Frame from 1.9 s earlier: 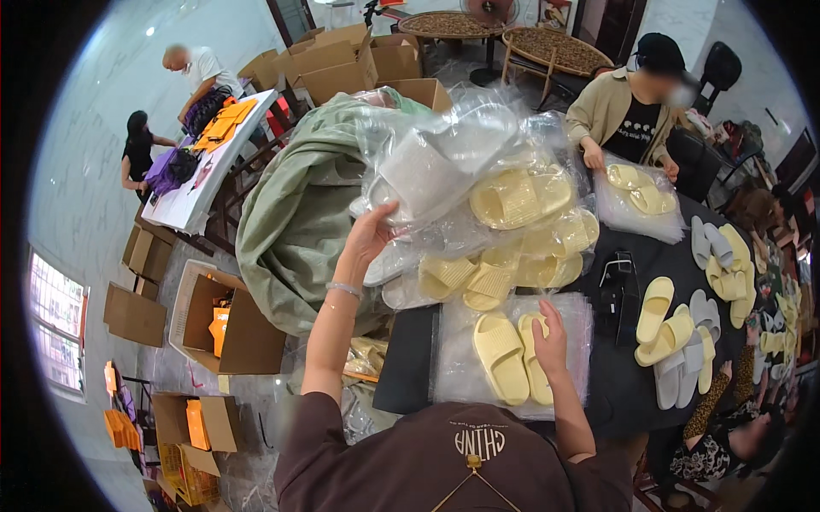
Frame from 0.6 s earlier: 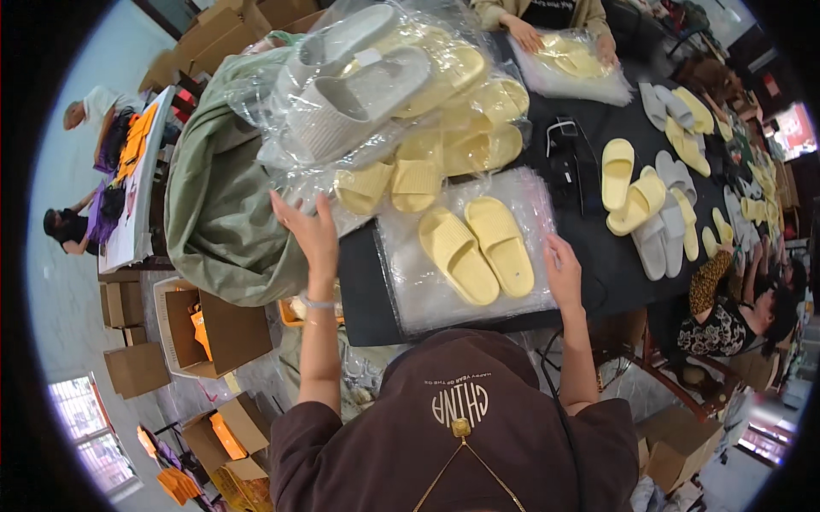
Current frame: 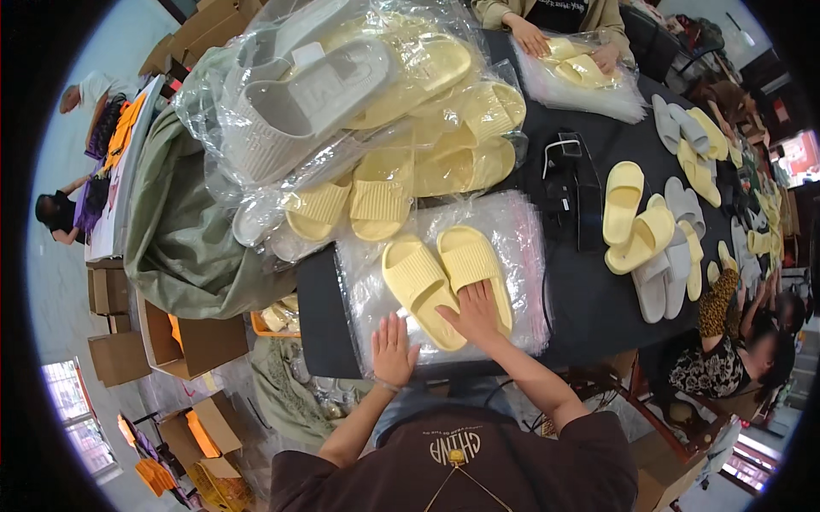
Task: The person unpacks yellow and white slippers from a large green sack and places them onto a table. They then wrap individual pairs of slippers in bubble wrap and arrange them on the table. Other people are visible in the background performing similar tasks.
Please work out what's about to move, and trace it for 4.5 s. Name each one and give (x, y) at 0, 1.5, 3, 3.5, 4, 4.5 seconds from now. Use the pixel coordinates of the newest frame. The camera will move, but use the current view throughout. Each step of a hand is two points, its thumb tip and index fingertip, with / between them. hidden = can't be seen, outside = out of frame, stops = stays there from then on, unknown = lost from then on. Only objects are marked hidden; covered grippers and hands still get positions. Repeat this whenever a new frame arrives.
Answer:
pair of yellow slippers: (448, 284) (451, 293) (451, 293) (451, 293) (440, 307) (436, 285)
stack of clear plastic bags: (442, 282) (442, 282) (444, 285) (439, 304) (436, 325) (436, 325)
left hand: (416, 346)/(400, 321) (500, 401)/(522, 399) (367, 301)/(345, 305) (374, 344)/(366, 335) (362, 330)/(348, 316) (374, 308)/(357, 286)
right hand: (443, 308)/(460, 284) (569, 358)/(575, 345) (534, 293)/(552, 274) (528, 301)/(542, 278) (465, 333)/(474, 309) (422, 304)/(440, 292)

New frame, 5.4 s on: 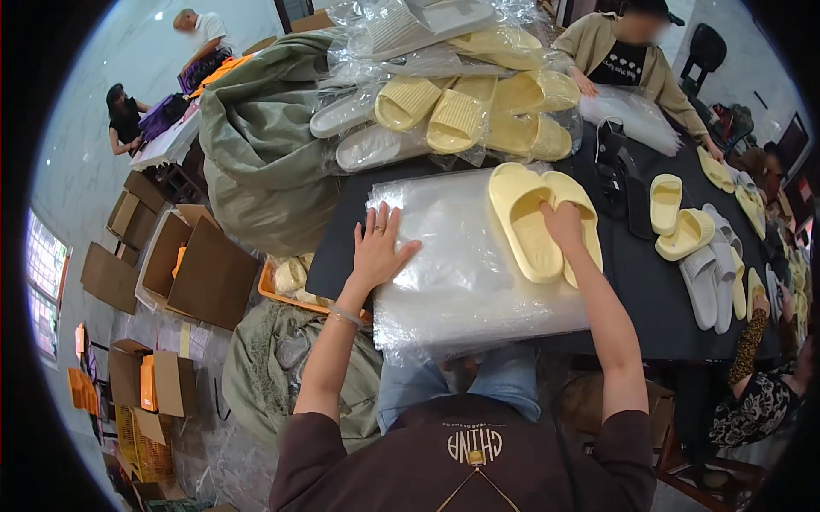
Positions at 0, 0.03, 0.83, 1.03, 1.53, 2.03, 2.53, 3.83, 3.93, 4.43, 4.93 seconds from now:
pair of yellow slippers: (546, 221) (541, 221) (513, 217) (546, 219) (547, 218) (453, 287) (560, 274) (655, 241) (680, 238) (717, 218) (717, 218)
left hand: (413, 244)/(395, 211) (413, 244)/(395, 210) (415, 248)/(399, 215) (414, 247)/(399, 214) (439, 284)/(425, 250) (423, 291)/(420, 263) unknown
right hand: (539, 204)/(552, 217) (533, 204)/(546, 216) (504, 200)/(517, 209) (538, 201)/(554, 211) (542, 201)/(555, 212) (437, 282)/(446, 270) (556, 266)/(564, 262) (646, 248)/(659, 253) (676, 231)/(686, 240) (698, 271)/(711, 261) (690, 300)/(707, 303)

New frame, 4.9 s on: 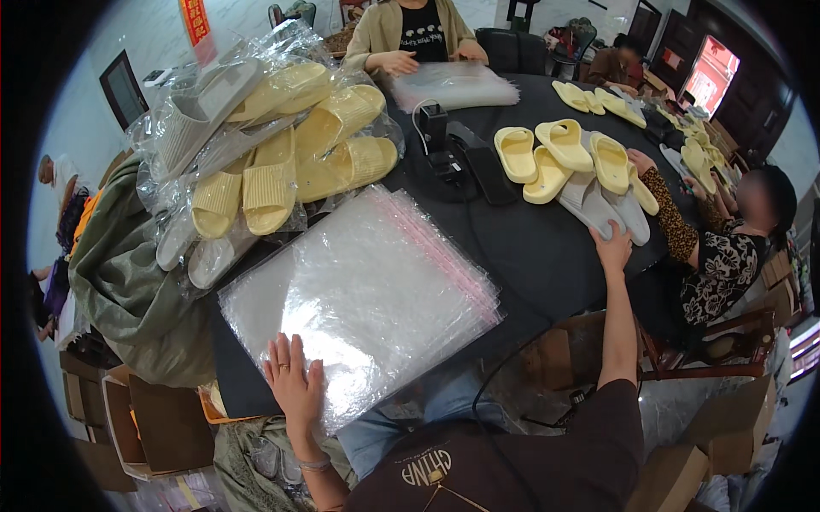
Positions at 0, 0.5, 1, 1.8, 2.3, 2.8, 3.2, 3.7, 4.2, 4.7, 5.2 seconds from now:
pair of grey-white slippers: (205, 113) (205, 113) (205, 113) (205, 113) (216, 116) (231, 126) (216, 116) (320, 266) (330, 316) (336, 315) (334, 308)
clear plastic bag with white label: (201, 109) (201, 109) (201, 109) (201, 109) (210, 110) (222, 121) (210, 112) (320, 267) (322, 320) (327, 313) (325, 306)
single grey slipper: (592, 207) (589, 175) (586, 175) (585, 182) stops
left hand: (316, 364)/(295, 339) (316, 364)/(295, 339) (320, 361)/(298, 337) (315, 362)/(294, 337) (167, 174)/(142, 190) (166, 168)/(168, 176) (145, 130)/(148, 132) (226, 324)/(233, 322) (279, 388)/(284, 382) (220, 299)/(226, 307) (238, 326)/(245, 325)
right hand: (592, 229)/(612, 221) (580, 190)/(597, 187) (589, 186)/(609, 184) (323, 280)/(319, 285) (328, 294)/(324, 295) (325, 296)/(322, 298) (322, 294)/(322, 297) (394, 218)/(365, 218) (433, 199)/(425, 195) (378, 241)/(369, 237) (374, 264)/(355, 252)

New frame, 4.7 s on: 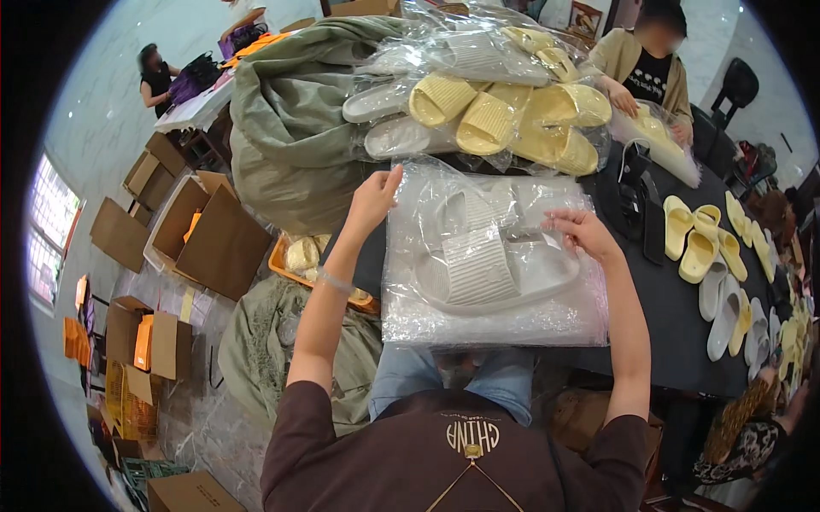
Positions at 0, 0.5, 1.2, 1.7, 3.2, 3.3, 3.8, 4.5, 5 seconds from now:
pair of grey-white slippers: (489, 253) (492, 246) (487, 248) (623, 247) (538, 250) (539, 250) (537, 252) (433, 258) (550, 249)
left hand: (402, 171)/(394, 182) (400, 203)/(401, 207) (406, 265)/(402, 238) (400, 271)/(396, 249) (447, 229)/(438, 193) (435, 193)/(420, 164) (409, 189)/(401, 175) (412, 279)/(413, 256) unknown
right hand: (558, 221)/(550, 214) (542, 237)/(533, 217) (494, 247)/(494, 225) (624, 235)/(623, 224) (539, 235)/(557, 245) (536, 233)/(556, 245) (538, 233)/(554, 244) (417, 242)/(434, 244) (549, 231)/(562, 242)

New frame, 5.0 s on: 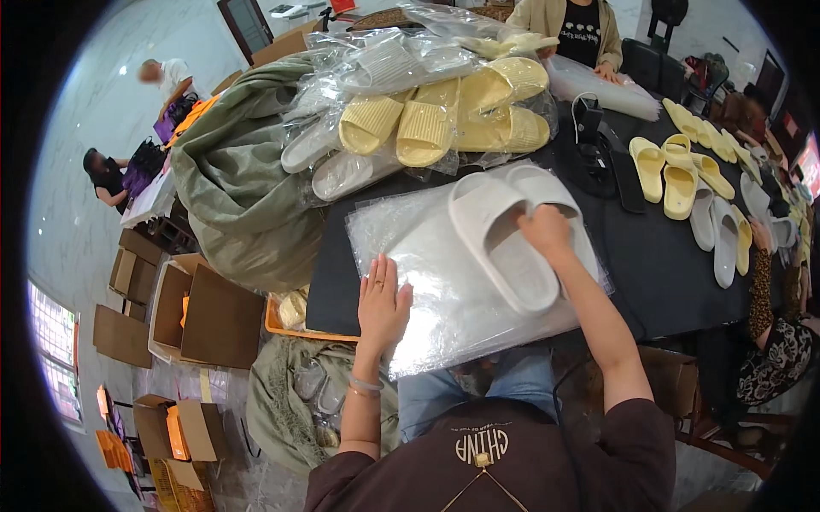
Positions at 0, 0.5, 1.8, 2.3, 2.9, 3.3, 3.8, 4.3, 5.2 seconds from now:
right hand: (517, 218)/(534, 223) (528, 213)/(545, 222) (550, 232)/(555, 215) (704, 348)/(771, 319) (689, 358)/(766, 335) (703, 380)/(789, 357) (704, 398)/(798, 376) unknown

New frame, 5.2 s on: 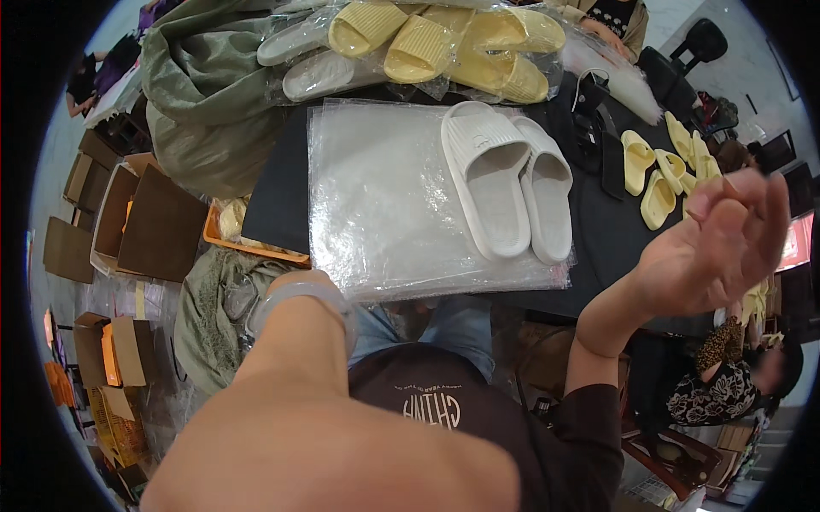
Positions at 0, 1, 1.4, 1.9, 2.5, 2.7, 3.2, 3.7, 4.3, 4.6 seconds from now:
pair of grey-white slippers: (507, 182) (507, 179) (473, 175) (457, 206) (515, 183) (517, 185) (537, 177) (675, 234) (685, 233) (685, 233)
right hand: (730, 210)/(773, 161) (504, 177)/(537, 163) (481, 173)/(498, 185) (462, 197)/(479, 207) (520, 169)/(531, 182) (523, 171)/(533, 184) (555, 171)/(560, 182) (687, 225)/(693, 234) (488, 113)/(477, 104) (421, 153)/(419, 147)

